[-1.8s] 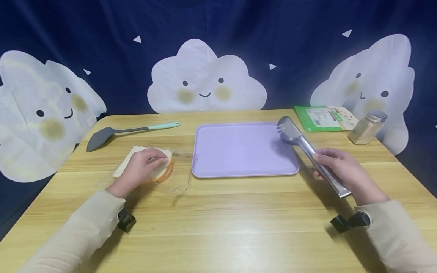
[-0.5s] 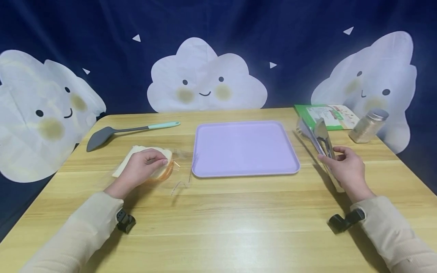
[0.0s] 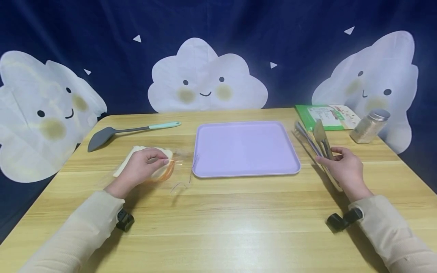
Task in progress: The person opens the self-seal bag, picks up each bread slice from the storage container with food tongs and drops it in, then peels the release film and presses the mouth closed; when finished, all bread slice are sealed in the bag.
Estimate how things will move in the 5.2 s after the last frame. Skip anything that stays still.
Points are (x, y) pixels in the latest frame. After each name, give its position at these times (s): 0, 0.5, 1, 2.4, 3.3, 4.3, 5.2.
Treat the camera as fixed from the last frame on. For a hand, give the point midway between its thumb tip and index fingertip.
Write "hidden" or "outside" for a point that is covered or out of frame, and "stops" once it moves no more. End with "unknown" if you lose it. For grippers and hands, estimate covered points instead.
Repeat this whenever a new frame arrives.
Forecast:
left hand: (166, 161) (165, 156) (174, 134) (189, 147) (189, 155) (187, 156) (185, 154)
right hand: (324, 153) (326, 152) (322, 140) (212, 142) (195, 157) stops

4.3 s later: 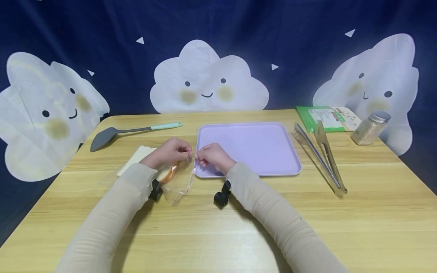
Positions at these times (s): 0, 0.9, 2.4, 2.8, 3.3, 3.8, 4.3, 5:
left hand: (188, 156) (187, 155) (185, 154) (185, 154) (185, 154) (184, 154) (182, 151) (180, 147)

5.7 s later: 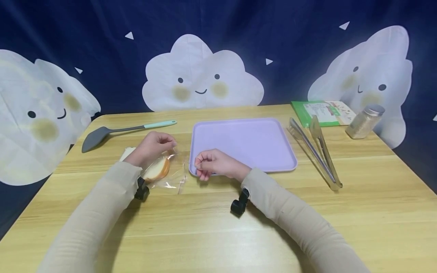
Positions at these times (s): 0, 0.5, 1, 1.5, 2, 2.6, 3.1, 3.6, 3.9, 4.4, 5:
thin clear release film strip: (184, 171) (187, 172) (190, 176) (197, 184) (203, 187) (208, 188) (210, 193) (215, 196) (226, 219) (234, 201) (241, 191)
left hand: (174, 145) (173, 144) (174, 144) (174, 144) (172, 141) (171, 138) (168, 135) (167, 135) stops
right hand: (194, 169) (201, 175) (211, 183) (220, 192) (224, 200) (233, 204) (238, 213) (249, 218) (252, 215) (261, 189) (273, 178)

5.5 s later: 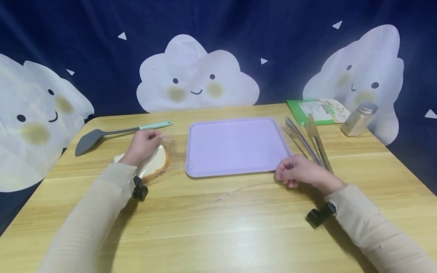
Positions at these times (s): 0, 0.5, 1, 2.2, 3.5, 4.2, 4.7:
clear self-seal bag with bread slices: (151, 162) (151, 162) (151, 162) (144, 152) (157, 143) (173, 136) (204, 138)
left hand: (160, 137) (160, 136) (158, 135) (134, 108) (132, 99) (121, 94) (160, 107)
right hand: (278, 179) (277, 174) (260, 157) (197, 176) (194, 128) (218, 104) (228, 100)

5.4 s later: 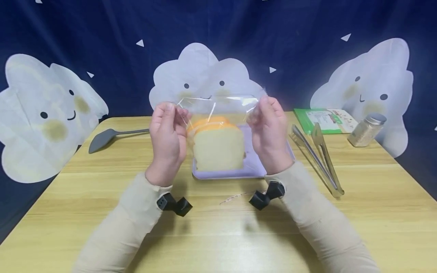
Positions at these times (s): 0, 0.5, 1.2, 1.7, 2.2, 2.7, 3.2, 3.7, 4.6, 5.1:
clear self-seal bag with bread slices: (218, 140) (220, 141) (222, 142) (222, 144) (219, 140) (220, 142) (224, 145) (226, 146) (227, 149) (228, 151)
left hand: (171, 106) (181, 110) (176, 108) (187, 112) (173, 106) (176, 107) (181, 108) (181, 112) (182, 118) (181, 119)
right hand: (262, 101) (257, 108) (270, 110) (260, 116) (267, 111) (265, 107) (269, 108) (271, 107) (273, 111) (274, 112)

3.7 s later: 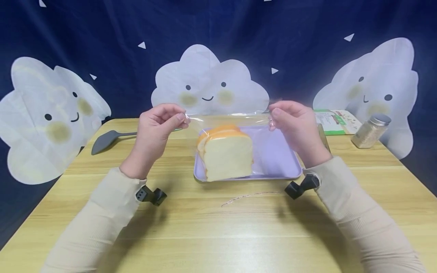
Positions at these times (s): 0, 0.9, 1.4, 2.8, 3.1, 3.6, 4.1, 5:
clear self-seal bag with bread slices: (227, 149) (228, 152) (229, 153) (231, 157) (229, 152) (229, 154) (221, 155) (221, 158)
left hand: (182, 114) (182, 120) (182, 121) (184, 130) (188, 126) (198, 124) (207, 125) (206, 126)
right hand: (272, 108) (274, 113) (276, 114) (276, 123) (276, 116) (273, 119) (232, 119) (224, 138)

